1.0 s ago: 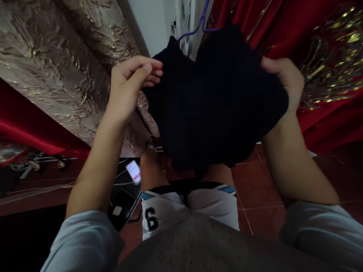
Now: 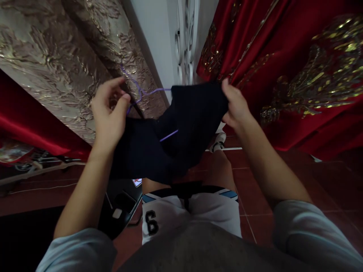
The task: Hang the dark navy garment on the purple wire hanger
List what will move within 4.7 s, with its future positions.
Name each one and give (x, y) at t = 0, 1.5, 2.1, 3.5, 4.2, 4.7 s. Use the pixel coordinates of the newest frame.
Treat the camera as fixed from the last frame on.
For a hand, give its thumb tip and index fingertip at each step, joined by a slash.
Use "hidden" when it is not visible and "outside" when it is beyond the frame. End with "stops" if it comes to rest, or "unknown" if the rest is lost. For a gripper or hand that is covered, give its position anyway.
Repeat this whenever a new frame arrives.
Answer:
dark navy garment: (179, 136) (188, 124) (190, 125) (184, 127) (189, 123) (199, 112)
purple wire hanger: (141, 98) (182, 72) stops
left hand: (131, 99)/(129, 84) (185, 147)/(183, 149) (190, 158)/(179, 147) (190, 152)/(183, 150) (190, 96)/(183, 98) (148, 118)/(151, 121)

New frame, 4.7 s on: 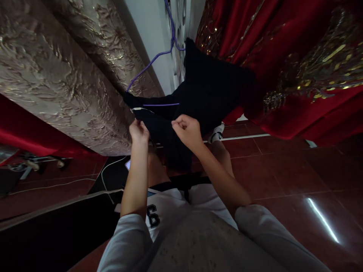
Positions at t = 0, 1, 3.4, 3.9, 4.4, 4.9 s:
dark navy garment: (196, 102) (183, 139) (177, 154) (156, 151) (177, 104) (183, 111)
purple wire hanger: (173, 51) (173, 51) (139, 99) (173, 101) (197, 22) (190, 42)
left hand: (140, 111)/(144, 115) (173, 139)/(171, 140) (149, 81)/(157, 87) (160, 115)/(159, 94) unknown
right hand: (173, 122)/(177, 129) (177, 114)/(172, 112) (193, 135)/(181, 118) (195, 129)/(201, 99) (218, 80)/(242, 31) (224, 94)/(239, 42)

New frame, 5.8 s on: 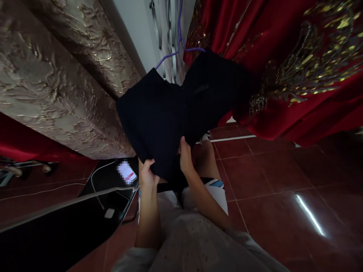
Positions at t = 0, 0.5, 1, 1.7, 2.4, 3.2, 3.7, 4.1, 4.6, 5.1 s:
dark navy garment: (179, 113) (177, 119) (178, 117) (176, 118) (180, 122) (188, 113) (176, 152) (173, 138) (173, 134) (175, 137)
left hand: (152, 160)/(150, 151) (150, 161)/(147, 151) (172, 157)/(170, 150) (172, 156)/(172, 156) (179, 102)/(173, 93) (149, 123)/(148, 126) (177, 125)/(181, 125) (155, 145)/(151, 147) (125, 114)/(119, 124) (129, 109)/(124, 118)
right hand: (182, 137)/(178, 149) (178, 143)/(179, 155) (173, 150)/(171, 160) (171, 150)/(167, 157) (185, 79)/(179, 96) (175, 131)/(175, 140) (177, 132)/(174, 134) (178, 95)/(175, 95) (198, 100)/(203, 109) (197, 104)/(200, 111)

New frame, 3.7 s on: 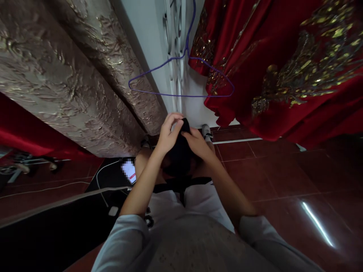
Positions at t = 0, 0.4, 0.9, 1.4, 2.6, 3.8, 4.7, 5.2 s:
dark navy garment: (180, 150) (177, 137) (178, 132) (180, 136) (174, 134) (198, 108) (155, 146) (178, 105)
purple wire hanger: (184, 64) (184, 64) (184, 64) (184, 64) (189, 61) (185, 55) (132, 109) (155, 23)
left hand: (183, 123)/(186, 124) (160, 144)/(156, 146) (133, 113)/(127, 122) (137, 108)/(132, 117) (159, 85)/(160, 80) (149, 88)/(149, 76) (135, 119)/(138, 122) (144, 108)/(148, 93)
right hand: (182, 131)/(179, 133) (183, 96)/(180, 96) (202, 101)/(207, 109) (201, 104)/(204, 111) (199, 114)/(194, 110) (255, 72)/(230, 88) (193, 116)/(190, 107) (241, 40)/(233, 51)

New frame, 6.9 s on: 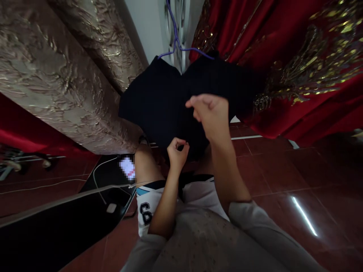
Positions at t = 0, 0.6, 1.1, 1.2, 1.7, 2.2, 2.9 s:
dark navy garment: (179, 110) (186, 114) (196, 99) (196, 100) (183, 151) (178, 139) (186, 125)
purple wire hanger: (177, 51) (177, 51) (177, 51) (177, 51) (177, 51) (177, 51) (188, 51)
left hand: (186, 143)/(185, 144) (193, 83)/(188, 83) unknown
right hand: (189, 97)/(186, 109) (192, 84)/(192, 98) (173, 125)/(175, 133) (185, 128)/(183, 134) (176, 136)/(179, 128) (181, 95)/(178, 95) (216, 91)/(223, 101)

